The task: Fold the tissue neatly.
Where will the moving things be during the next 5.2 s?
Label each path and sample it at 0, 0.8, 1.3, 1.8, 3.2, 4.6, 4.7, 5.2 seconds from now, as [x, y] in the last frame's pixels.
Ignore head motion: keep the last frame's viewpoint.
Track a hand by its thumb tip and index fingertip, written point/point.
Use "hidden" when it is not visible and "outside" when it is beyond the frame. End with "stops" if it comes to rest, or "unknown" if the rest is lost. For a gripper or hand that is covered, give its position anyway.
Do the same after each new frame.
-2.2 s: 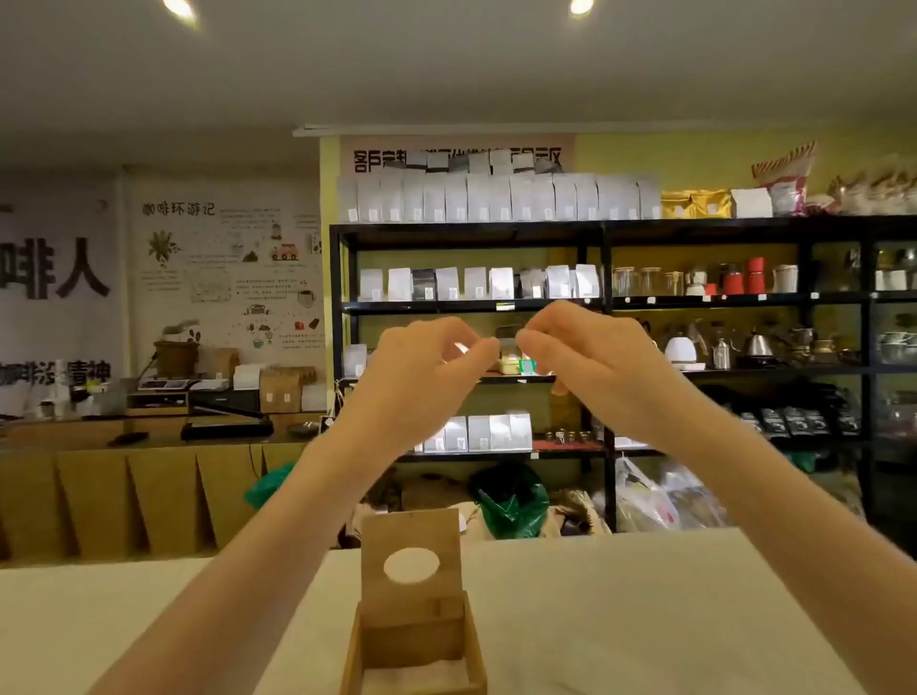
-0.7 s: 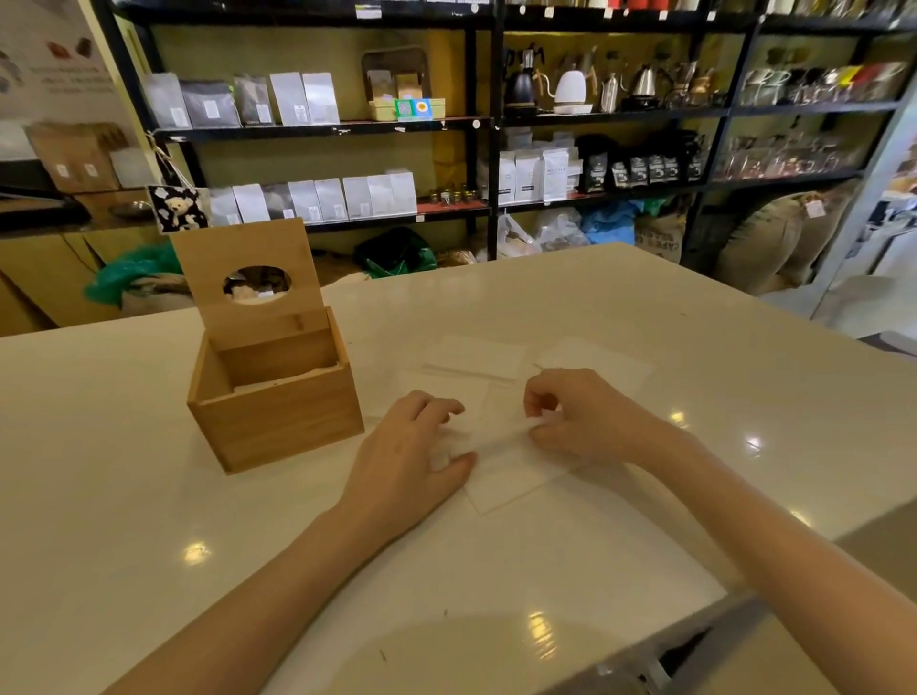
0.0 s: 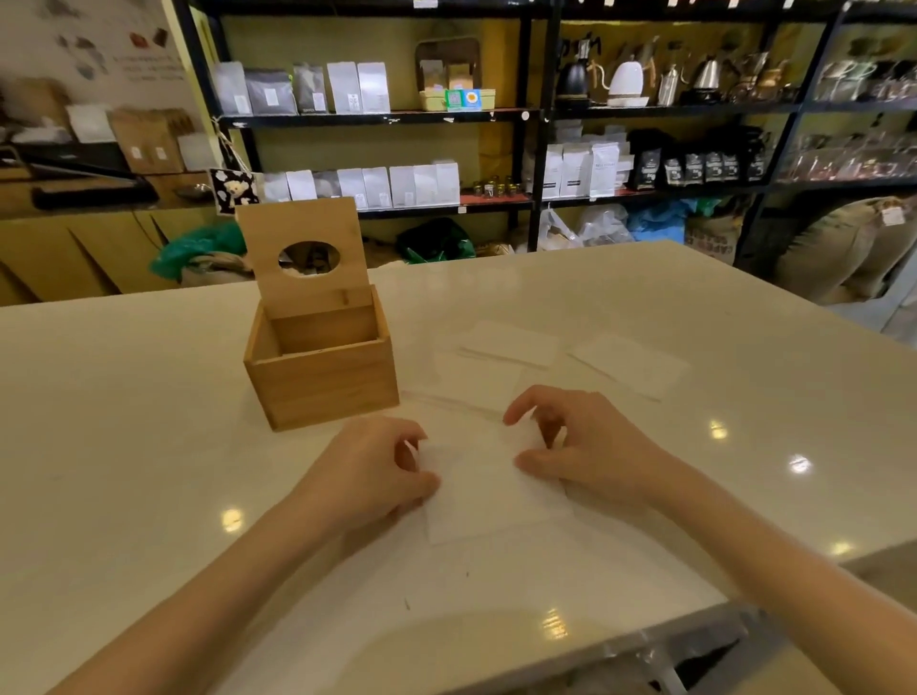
white folded tissue: [467, 383] [478, 377] [499, 364] [486, 459] [485, 511] [485, 511] [485, 511] hidden
white folded tissue: [509, 342] [509, 342] [509, 342] [509, 342] [513, 354] [484, 469] [489, 469] [480, 490]
left hand: [443, 471]/[436, 446] [452, 371]/[451, 334] [478, 340]/[447, 278] [458, 453]/[456, 412] [486, 331]/[470, 315] [452, 465]/[452, 446] [458, 475]/[452, 459] [568, 364]/[571, 349]
right hand: [518, 460]/[504, 425] [492, 374]/[482, 364] [528, 339]/[531, 305] [529, 455]/[511, 430] [541, 339]/[548, 332] [525, 446]/[524, 430] [528, 448]/[521, 448] [616, 350]/[608, 338]

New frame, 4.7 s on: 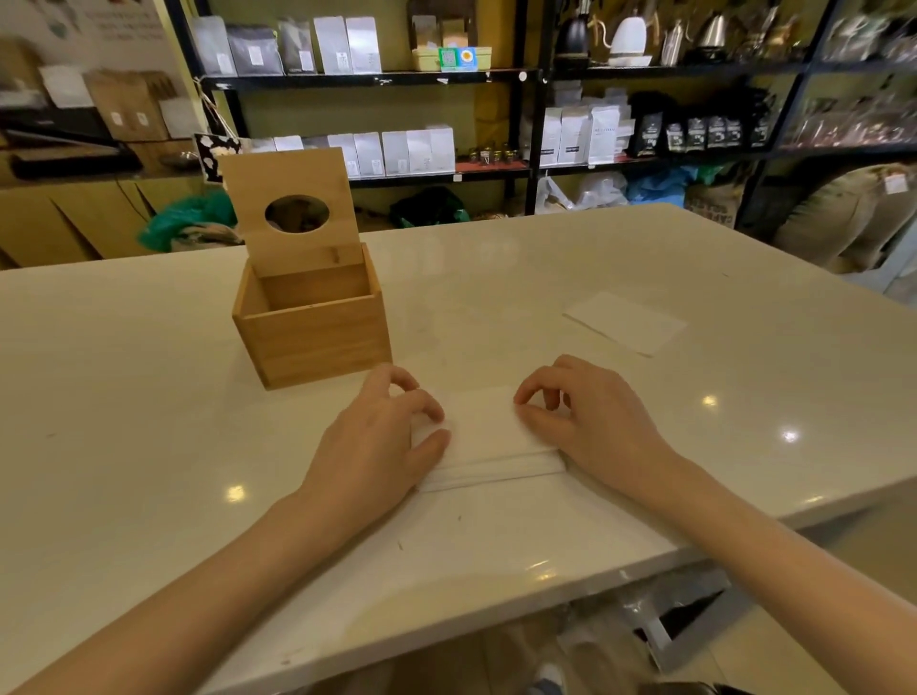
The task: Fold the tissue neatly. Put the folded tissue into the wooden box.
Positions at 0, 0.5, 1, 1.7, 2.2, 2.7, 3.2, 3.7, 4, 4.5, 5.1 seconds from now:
white folded tissue: [483, 426] [475, 446] [475, 446] [475, 446] [475, 446] hidden hidden hidden hidden hidden hidden
white folded tissue: [626, 321] [626, 321] [634, 318] [602, 302] [511, 346] [480, 422] [483, 429] [484, 431] [468, 425] [343, 312] [305, 268]
left hand: [452, 427]/[445, 413] [563, 317]/[565, 304] [612, 298]/[611, 273] [587, 289]/[589, 278] [478, 336]/[472, 273] [444, 408]/[448, 367] [448, 408]/[449, 364] [457, 409]/[454, 382] [439, 401]/[439, 395] [336, 314]/[330, 283] [276, 274]/[257, 271]
right hand: [521, 401]/[514, 401] [611, 304]/[603, 292] [654, 316]/[672, 313] [635, 306]/[635, 287] [544, 336]/[550, 281] [518, 407]/[512, 354] [519, 403]/[503, 361] [513, 408]/[512, 386] [508, 400]/[499, 379] [401, 297]/[405, 298] [344, 249]/[345, 250]

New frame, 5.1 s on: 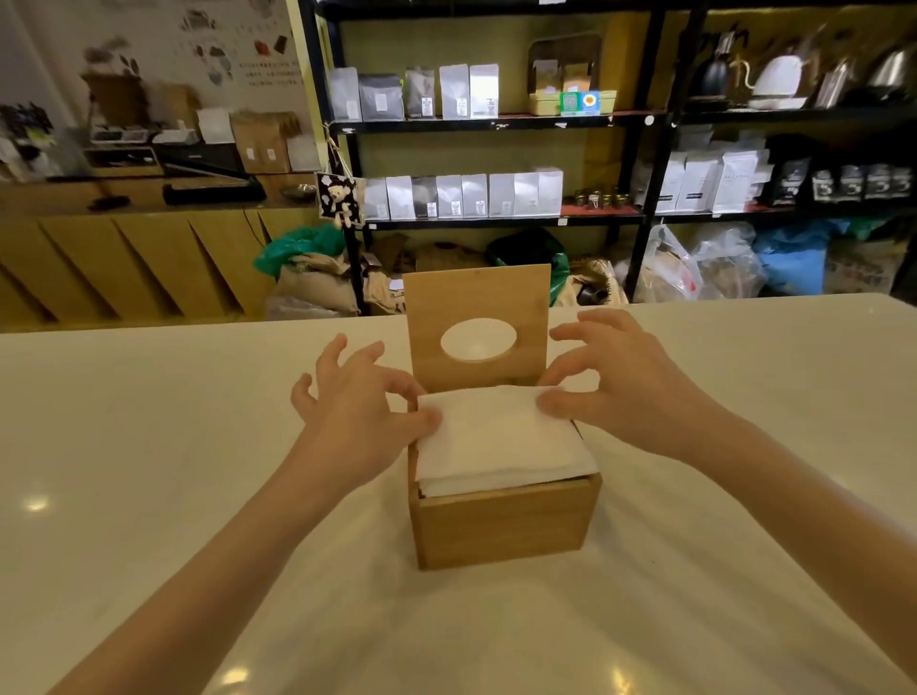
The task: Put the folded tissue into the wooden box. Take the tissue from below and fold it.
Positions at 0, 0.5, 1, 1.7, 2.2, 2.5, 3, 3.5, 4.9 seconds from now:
white folded tissue: [499, 437] [489, 457] [489, 458] [506, 453] [517, 473] stops
left hand: [440, 410]/[425, 418] [419, 418]/[422, 422] [418, 407]/[412, 424] [501, 434]/[463, 452] [511, 440]/[463, 393] [578, 515]/[530, 389] outside outside outside
right hand: [532, 393]/[529, 388] [527, 408]/[527, 414] [537, 411]/[517, 407] [535, 414]/[546, 464] [521, 452]/[523, 417] [602, 538]/[610, 405] outside outside outside

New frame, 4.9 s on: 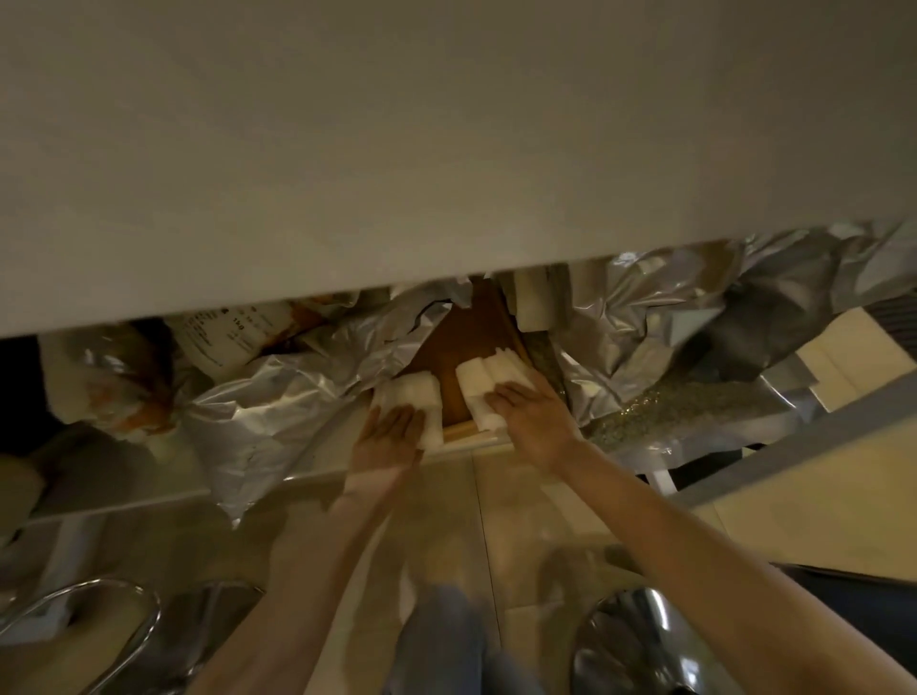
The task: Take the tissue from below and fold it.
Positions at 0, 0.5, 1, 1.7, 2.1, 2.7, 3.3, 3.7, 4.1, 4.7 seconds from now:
thick white folded tissue: [410, 404] [429, 409] [401, 536] hidden outside outside hidden hidden outside outside
thick white folded tissue: [494, 385] [491, 387] [632, 477] hidden hidden hidden hidden hidden hidden hidden
left hand: [421, 442]/[423, 402] [418, 424]/[406, 400] [386, 474]/[406, 509] unknown
right hand: [511, 417]/[482, 383] [515, 392]/[508, 377] [646, 424]/[617, 405] unknown

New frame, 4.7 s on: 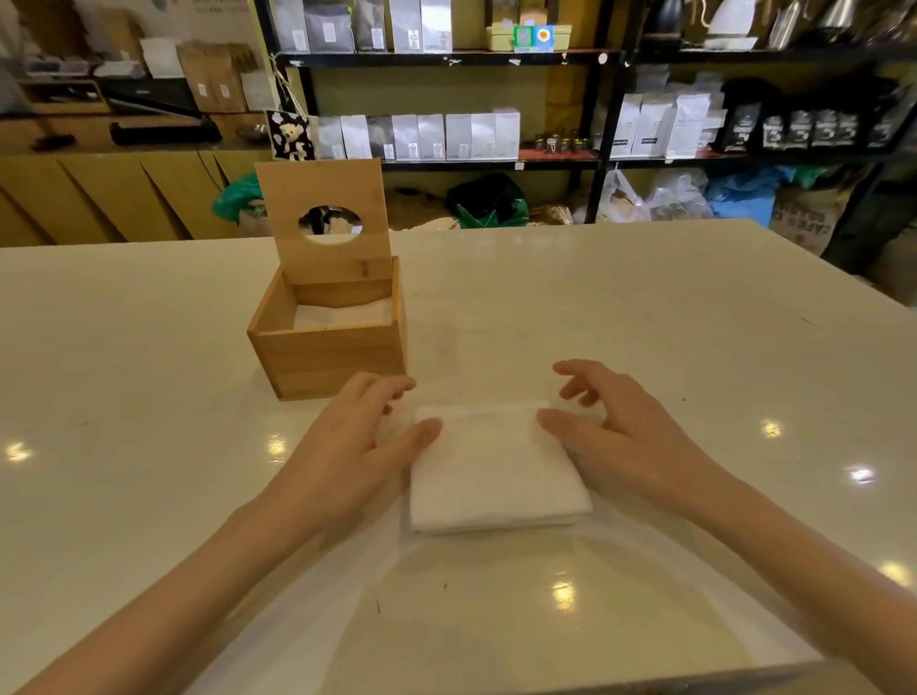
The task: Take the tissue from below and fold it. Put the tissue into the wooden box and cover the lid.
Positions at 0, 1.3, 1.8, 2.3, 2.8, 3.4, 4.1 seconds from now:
thick white folded tissue: [494, 467] [456, 417] [286, 270] [316, 276] [327, 296] [338, 316] [323, 314]
left hand: [442, 418]/[425, 371] [414, 420]/[410, 379] [248, 259]/[274, 262] [291, 261]/[279, 274] [308, 286]/[291, 286] [313, 307]/[297, 310] [306, 295]/[280, 294]
right hand: [543, 411]/[545, 366] [479, 403]/[474, 367] [344, 263]/[356, 270] [358, 257]/[375, 257] [364, 283]/[376, 281] [369, 290]/[385, 297] [371, 279]/[379, 274]

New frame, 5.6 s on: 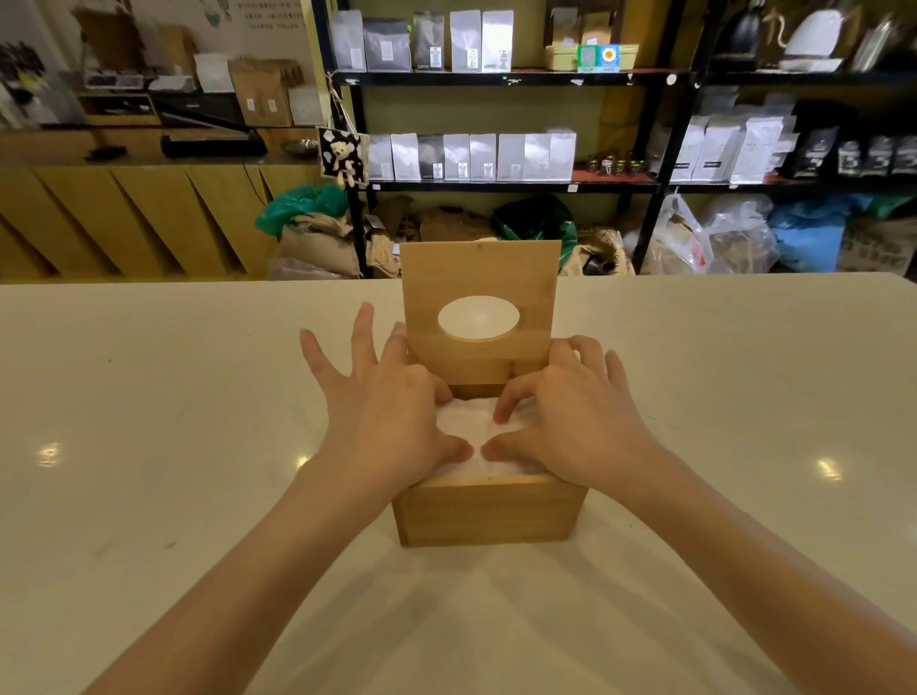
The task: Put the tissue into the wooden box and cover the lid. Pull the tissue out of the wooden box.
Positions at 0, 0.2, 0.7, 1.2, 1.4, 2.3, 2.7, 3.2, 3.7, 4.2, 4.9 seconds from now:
thick white folded tissue: [477, 437] [485, 440] [487, 435] [487, 435] [487, 435] [487, 435] [487, 435] [481, 423] [475, 410] [469, 398] [474, 379]
wooden box lid with oval hole: [479, 315] [479, 315] [480, 310] [486, 338] [488, 376] [483, 418] stops
left hand: [476, 436]/[450, 394] [481, 409]/[448, 388] [504, 340]/[457, 194] [488, 372]/[460, 258] [465, 468]/[459, 366] [462, 482]/[468, 461] [476, 447]/[453, 334] [471, 448]/[446, 345] [471, 443]/[444, 337] [480, 445]/[468, 352] [491, 406]/[482, 389]
right hand: [475, 443]/[489, 416] [486, 399]/[494, 387] [481, 317]/[510, 189] [514, 354]/[511, 260] [525, 461]/[519, 362] [534, 462]/[521, 450] [461, 408]/[453, 408] [441, 419]/[459, 433] [442, 416]/[445, 430] [461, 367]/[455, 377] [474, 426]/[445, 328]

